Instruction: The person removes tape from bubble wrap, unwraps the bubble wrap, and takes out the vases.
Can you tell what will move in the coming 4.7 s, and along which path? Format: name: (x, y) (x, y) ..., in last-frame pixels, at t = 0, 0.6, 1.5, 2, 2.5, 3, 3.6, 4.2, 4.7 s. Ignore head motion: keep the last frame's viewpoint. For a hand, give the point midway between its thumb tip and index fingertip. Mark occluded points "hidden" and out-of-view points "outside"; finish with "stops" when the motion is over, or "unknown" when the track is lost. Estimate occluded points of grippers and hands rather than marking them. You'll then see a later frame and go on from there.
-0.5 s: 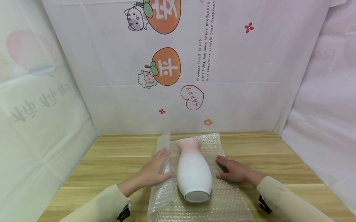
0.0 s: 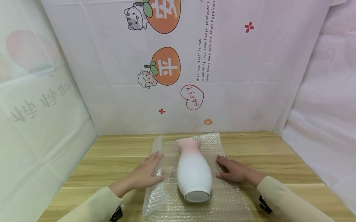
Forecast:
left hand: (167, 166) (155, 171) (141, 172) (138, 175) (137, 177) (137, 180) (138, 178) (144, 162) (161, 152)

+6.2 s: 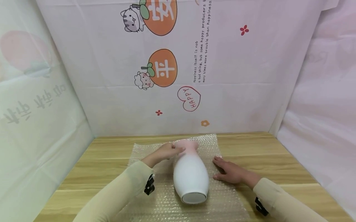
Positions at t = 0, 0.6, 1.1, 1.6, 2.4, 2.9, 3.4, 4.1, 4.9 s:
left hand: (185, 149) (187, 150) (189, 149) (193, 149) stops

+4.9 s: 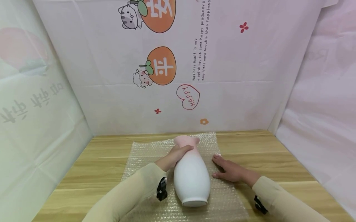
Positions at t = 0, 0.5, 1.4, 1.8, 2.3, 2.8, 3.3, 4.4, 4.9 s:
pink and white vase: (191, 171) (191, 171) (189, 172) (188, 170) (186, 167) (182, 160) (176, 149) (150, 139) (134, 136)
left hand: (194, 148) (194, 148) (190, 145) (189, 143) (185, 139) (183, 137) (178, 131) (152, 124) (135, 123)

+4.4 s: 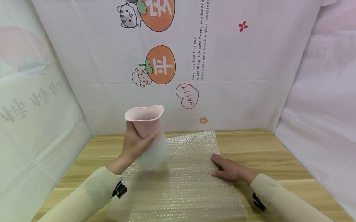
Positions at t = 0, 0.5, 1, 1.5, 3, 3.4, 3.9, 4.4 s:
pink and white vase: (149, 138) (133, 135) (119, 134) (108, 136) (90, 142) stops
left hand: (151, 123) (134, 122) (120, 121) (107, 122) (87, 127) stops

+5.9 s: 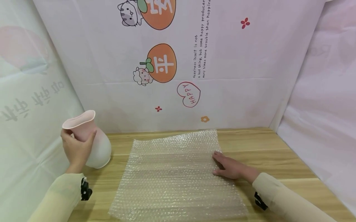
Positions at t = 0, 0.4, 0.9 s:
left hand: (85, 127) (80, 126) (74, 120)

